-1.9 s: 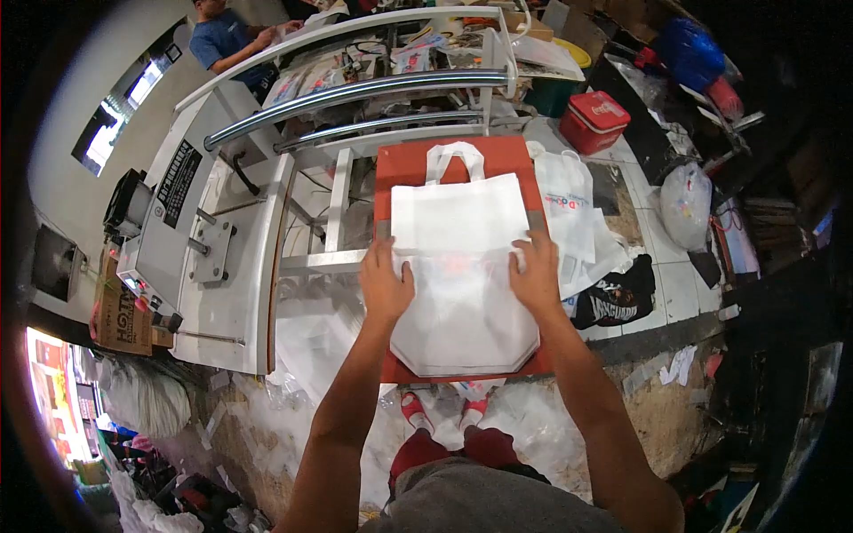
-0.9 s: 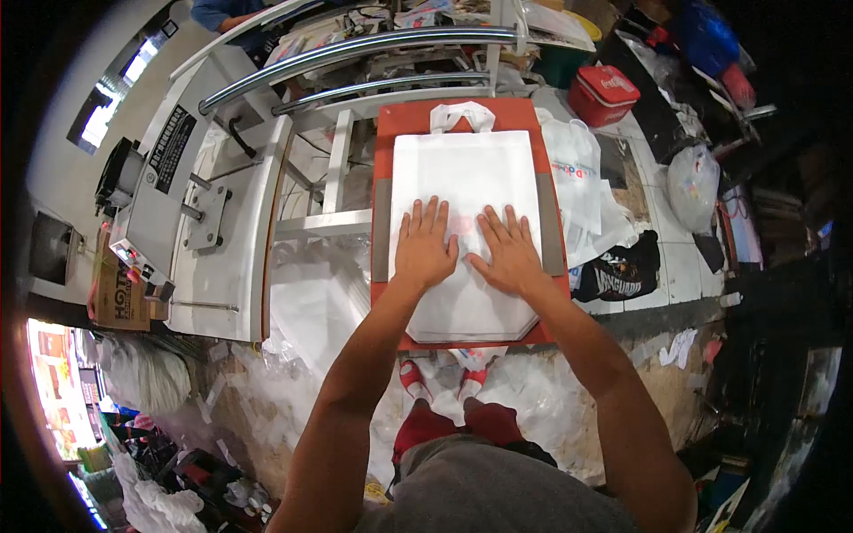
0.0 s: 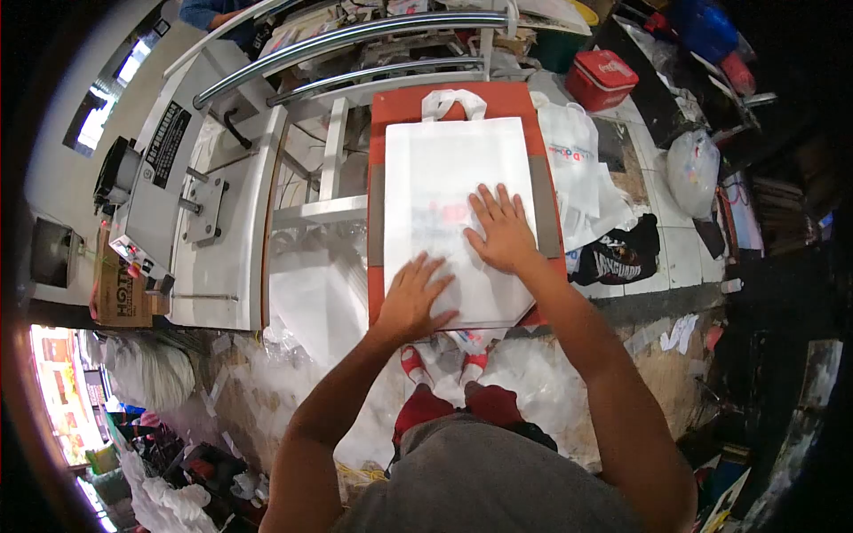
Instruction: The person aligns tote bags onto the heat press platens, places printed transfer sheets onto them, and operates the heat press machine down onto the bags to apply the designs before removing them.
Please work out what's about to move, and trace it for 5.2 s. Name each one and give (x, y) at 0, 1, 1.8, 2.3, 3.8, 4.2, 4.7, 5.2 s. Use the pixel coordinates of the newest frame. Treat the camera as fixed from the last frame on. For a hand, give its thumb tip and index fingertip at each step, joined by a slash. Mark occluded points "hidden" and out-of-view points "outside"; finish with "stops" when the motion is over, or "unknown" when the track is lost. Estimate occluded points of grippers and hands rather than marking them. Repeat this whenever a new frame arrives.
printed DepED transfer sheet: hidden hidden hidden hidden (467, 321) (474, 328) (482, 329) (471, 420)
left hand: (451, 302)/(451, 268) (449, 320)/(446, 312) (447, 234)/(415, 187) (358, 303)/(338, 270) (378, 481)/(374, 475) (384, 471)/(379, 466) (405, 425)/(402, 416) (455, 416)/(454, 388)

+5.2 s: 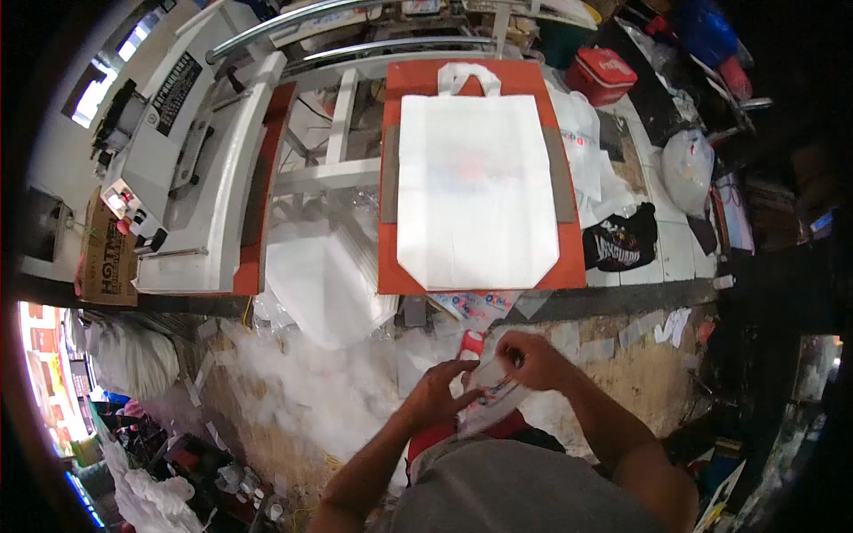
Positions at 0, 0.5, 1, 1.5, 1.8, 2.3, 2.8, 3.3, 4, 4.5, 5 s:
printed DepED transfer sheet: (489, 390) (478, 175) (484, 162) (480, 162) (480, 164) (480, 162) (475, 167) (475, 167) (475, 167) (475, 167) hidden
sliding heat press head: (176, 157) (176, 157) (176, 157) (176, 157) (176, 157) (176, 157) (176, 157) (173, 165) (210, 157) (341, 121) (476, 112)
left hand: (472, 386)/(471, 355) (421, 165)/(406, 152) (461, 176)/(464, 158) (438, 177)/(439, 159) (437, 177)/(440, 160) (433, 177)/(438, 158) (392, 175)/(398, 160) (150, 224)/(142, 223) (194, 223)/(185, 225) (250, 307)/(250, 299) (286, 357)/(289, 358)
right hand: (503, 358)/(505, 350) (542, 158)/(545, 151) (500, 184)/(499, 162) (503, 179)/(503, 156) (507, 181)/(505, 157) (508, 181)/(505, 157) (521, 170)/(514, 149) (621, 246)/(620, 240) (456, 278)/(458, 269) (267, 248)/(274, 225) (398, 229)/(432, 223)

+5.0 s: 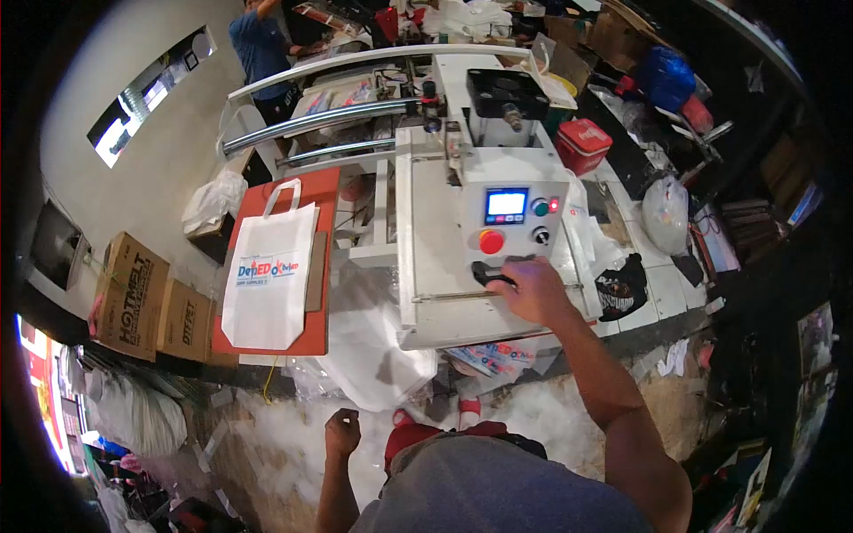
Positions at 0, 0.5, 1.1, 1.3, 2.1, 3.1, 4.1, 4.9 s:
sliding heat press head: (500, 200) (529, 199) (534, 207) stops
clear transfer backing film: (269, 270) (269, 270) (269, 270) (268, 273) (405, 320) hidden hidden hidden
white tote bag: hidden hidden hidden hidden hidden (375, 346) (344, 407) (168, 254)
left hand: (352, 411)/(353, 412) (292, 397)/(294, 396) (279, 285)/(276, 276) (282, 276)/(280, 270) (309, 438)/(310, 435) (327, 472)/(328, 471) (314, 414)/(305, 403) (113, 263)/(110, 247)
right hand: (489, 285)/(507, 281) (517, 272)/(521, 263) (302, 288)/(322, 268) (304, 291)/(327, 267) (390, 332)/(404, 326) (409, 349)/(415, 345) (387, 409)/(406, 397) (178, 242)/(180, 228)

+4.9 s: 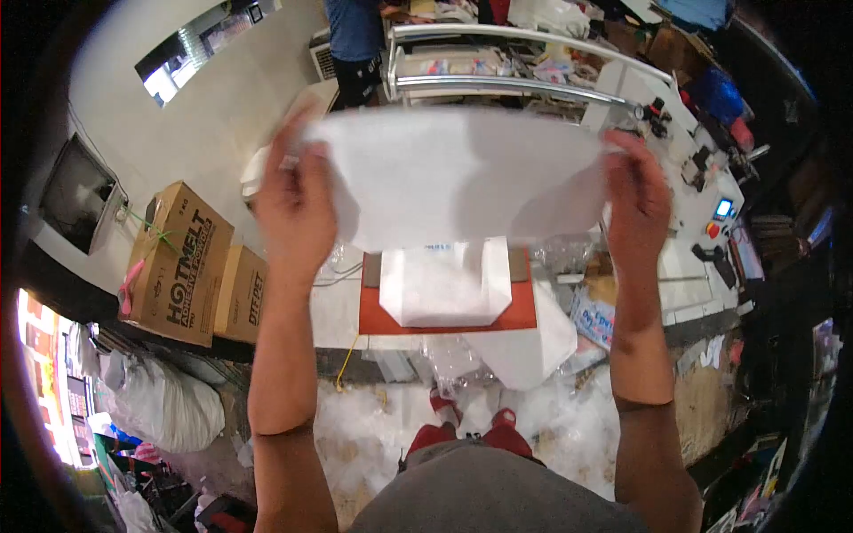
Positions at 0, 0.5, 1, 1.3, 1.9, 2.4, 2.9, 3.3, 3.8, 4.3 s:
white tote bag: (460, 176) (446, 245) stops
printed DepED transfer sheet: hidden hidden hidden hidden hidden hidden (563, 390) (466, 288) (447, 238) (446, 236)
left hand: (317, 164)/(311, 133) (389, 264)/(390, 247) (397, 250)/(395, 232) (425, 246)/(423, 222) (356, 368)/(348, 362) (421, 451)/(416, 453) (562, 389)/(556, 369) (421, 290)/(415, 283) (406, 226)/(396, 219) (408, 267)/(403, 247)
right hand: (609, 166)/(602, 150) (502, 262)/(500, 254) (490, 250)/(491, 234) (461, 248)/(469, 223) (581, 348)/(580, 347) (650, 331)/(653, 329) (586, 382)/(582, 377) (529, 287)/(528, 286) (480, 268)/(486, 245) (478, 271)/(487, 245)

